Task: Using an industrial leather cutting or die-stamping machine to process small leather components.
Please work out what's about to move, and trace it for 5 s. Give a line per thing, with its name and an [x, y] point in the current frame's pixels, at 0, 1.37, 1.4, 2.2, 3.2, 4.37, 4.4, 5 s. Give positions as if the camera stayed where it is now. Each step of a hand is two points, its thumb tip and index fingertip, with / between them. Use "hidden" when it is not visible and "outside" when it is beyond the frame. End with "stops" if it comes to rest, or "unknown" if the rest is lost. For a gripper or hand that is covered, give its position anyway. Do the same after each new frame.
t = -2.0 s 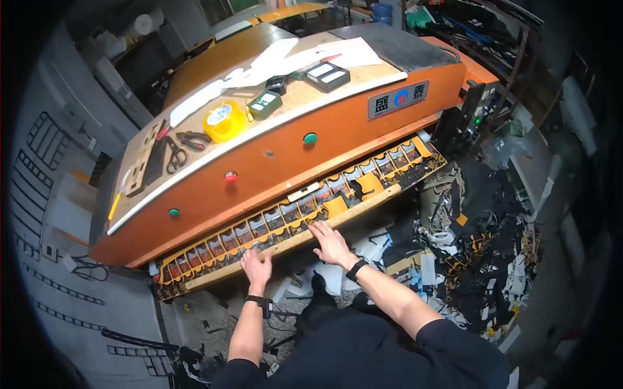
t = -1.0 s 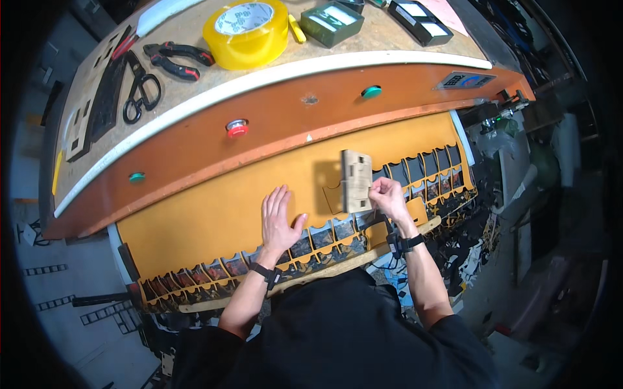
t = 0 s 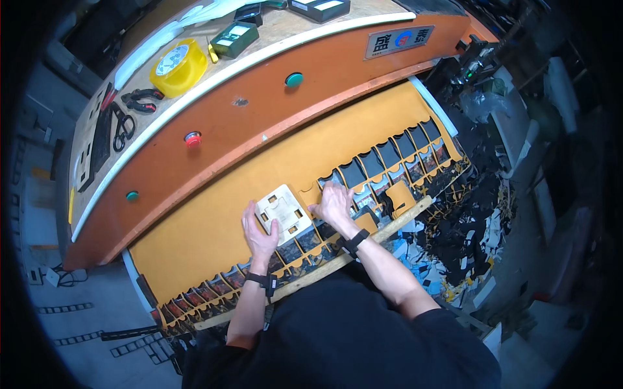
square wooden cutting die: [283, 214] [283, 214] [283, 213] [283, 214] [294, 208] [295, 208] [295, 209] [276, 202]
sliding cutting board with wooden handle: [310, 257] [310, 257] [310, 257] [310, 257] [310, 257] [310, 257] [310, 257] [294, 241]
large yellow leather sheet: [273, 180] [273, 180] [273, 180] [273, 180] [273, 180] [273, 180] [273, 180] [255, 210]
small cut yellow leather piece: [311, 199] [314, 199] [314, 199] [364, 216] stops
left hand: [273, 221]/[253, 202] [271, 220]/[252, 203] [272, 220]/[252, 203] [287, 239]/[251, 213] [300, 236]/[264, 206] [302, 237]/[267, 208] [302, 237]/[267, 208] [283, 246]/[277, 250]
right hand: [312, 207]/[328, 185] [315, 199]/[321, 198] [315, 199]/[322, 198] [318, 227]/[313, 197] [316, 229]/[311, 195] [319, 229]/[312, 195] [319, 230]/[312, 196] [310, 253]/[308, 239]

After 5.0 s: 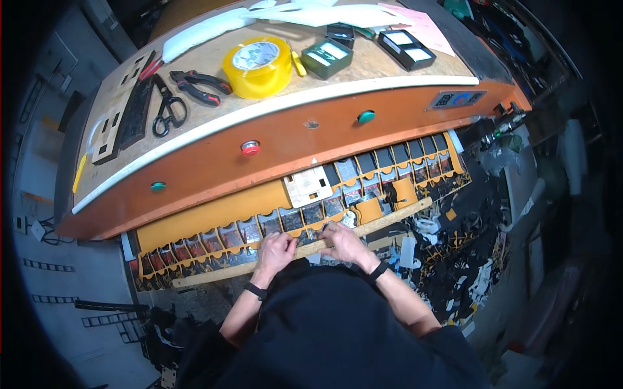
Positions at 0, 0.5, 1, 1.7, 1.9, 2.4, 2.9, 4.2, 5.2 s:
square wooden cutting die: [308, 186] [308, 186] [308, 186] [308, 186] [308, 186] [308, 186] [310, 200] [284, 211] [285, 210]
sliding cutting board with wooden handle: [307, 237] [291, 220] [272, 198] [287, 198] [288, 201] [301, 215] [308, 256] stops
large yellow leather sheet: [277, 197] [278, 203] [260, 187] [281, 187] [279, 189] [286, 188] [287, 181] stops
small cut yellow leather piece: hidden hidden hidden hidden hidden hidden hidden [313, 206] [322, 217]
left hand: [295, 240]/[289, 242] [275, 225]/[272, 229] [163, 193]/[169, 200] [230, 212]/[226, 215] [228, 216]/[226, 217] [244, 227]/[238, 230] [278, 207]/[272, 191] [274, 220]/[261, 201] [274, 218]/[260, 200]
right hand: [320, 252]/[321, 237] [316, 243]/[314, 216] [364, 128]/[360, 145] [304, 218]/[310, 195] [298, 219]/[303, 191] [310, 230]/[316, 204] [324, 192]/[327, 186] [314, 216]/[330, 208] [322, 224]/[329, 220]

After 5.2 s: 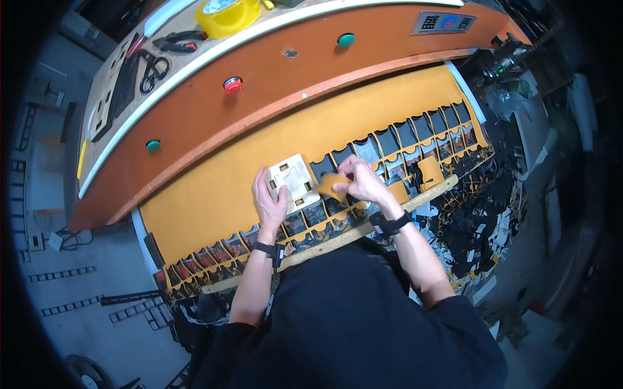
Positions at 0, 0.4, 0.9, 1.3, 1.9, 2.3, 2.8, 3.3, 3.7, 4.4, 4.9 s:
square wooden cutting die: [292, 184] [287, 186] [296, 182] [300, 181] [298, 179] [284, 174] stops
sliding cutting board with wooden handle: [325, 231] [325, 231] [325, 231] [325, 231] [325, 231] [325, 231] [309, 227] [287, 198] [285, 196] [293, 183] [285, 185]
large yellow leather sheet: [292, 146] [292, 146] [292, 146] [292, 146] [292, 146] [292, 146] [266, 185] [272, 178] [266, 193] [277, 176] [276, 165]
small cut yellow leather piece: [334, 186] [322, 224] stops
left hand: [282, 187]/[264, 170] [284, 202]/[251, 180] [302, 211]/[272, 179] [307, 213]/[277, 182] [308, 213]/[277, 182] [308, 217]/[274, 184] [282, 234]/[279, 238] [263, 204]/[261, 210] [212, 206]/[214, 208] [260, 210]/[252, 202] [266, 207]/[255, 198]
right hand: [334, 189]/[341, 183] [321, 210]/[316, 174] [325, 202]/[320, 170] [328, 204]/[323, 171] [329, 203]/[323, 171] [331, 206]/[327, 171] [339, 226]/[347, 213] [331, 205]/[331, 178] [378, 112]/[379, 122] [330, 186]/[333, 162] [323, 185]/[337, 162]

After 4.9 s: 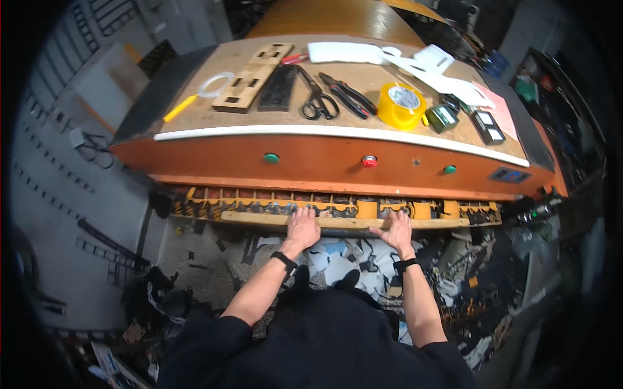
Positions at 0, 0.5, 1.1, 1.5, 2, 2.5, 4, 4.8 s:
square wooden cutting die: [370, 197] [370, 197] [353, 207] [337, 210] [335, 207] [337, 206] [349, 208] [348, 208]
sliding cutting board with wooden handle: [341, 216] [335, 273] stops
small cut yellow leather piece: hidden hidden hidden hidden [354, 222] [352, 219] [361, 266] [361, 266]
left hand: [316, 225]/[311, 214] [331, 206]/[331, 197] [332, 220]/[332, 201] [318, 212]/[316, 195] [321, 216]/[313, 193] [324, 215]/[314, 189] [328, 240]/[318, 203] [329, 244]/[321, 205]
right hand: [370, 230]/[387, 218] [380, 206]/[385, 206] [379, 221]/[379, 218] [357, 227]/[356, 223] [357, 219]/[372, 216] [350, 226]/[366, 219] [346, 243]/[358, 214] [347, 247]/[359, 217]

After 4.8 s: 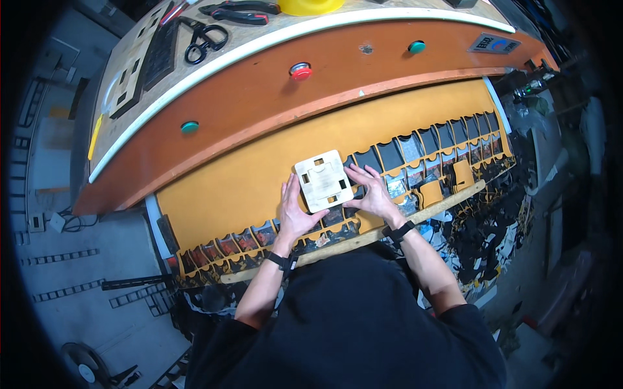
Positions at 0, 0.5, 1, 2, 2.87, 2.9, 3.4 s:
sliding cutting board with wooden handle: [349, 230] [349, 230] [349, 230] [316, 167] [330, 157] [326, 159] [332, 155]
large yellow leather sheet: [321, 139] [321, 139] [321, 139] [305, 144] [305, 146] [301, 149] [310, 143]
left hand: [325, 211]/[296, 173] [324, 208]/[296, 171] [324, 212]/[293, 173] [305, 193]/[303, 192] [265, 185]/[261, 184] [274, 190]/[269, 187] [286, 181]/[271, 179]
right hand: [345, 207]/[345, 168] [343, 205]/[343, 167] [343, 208]/[345, 166] [299, 208]/[295, 178] [359, 168]/[373, 132] [358, 176]/[368, 139] [368, 162]/[371, 137]

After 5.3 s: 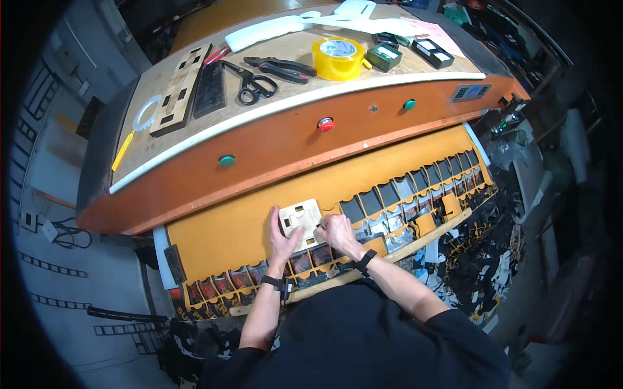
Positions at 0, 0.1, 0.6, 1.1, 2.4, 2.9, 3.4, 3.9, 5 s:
sliding cutting board with wooden handle: [346, 265] [346, 265] [346, 265] [346, 265] [346, 265] [346, 265] [346, 265] [346, 265] [313, 219]
large yellow leather sheet: [316, 189] [316, 189] [316, 189] [316, 189] [316, 189] [316, 189] [316, 189] [316, 189] [294, 201]
small cut yellow leather piece: [332, 212] [332, 212] [333, 221] [334, 218] [380, 243] stops
left hand: [301, 228]/[279, 207] [301, 232]/[279, 210] [303, 232]/[279, 210] [303, 230]/[279, 208] [313, 250]/[289, 221] [312, 253]/[290, 224] [312, 250]/[289, 222] [314, 252]/[290, 224] [283, 224]/[276, 231]
right hand: [320, 227]/[326, 225] [321, 231]/[330, 231] [331, 226]/[348, 212] [333, 219]/[338, 220] [333, 244]/[332, 212] [334, 248]/[332, 216] [332, 246]/[329, 214] [334, 248]/[333, 215] [305, 237]/[311, 220]

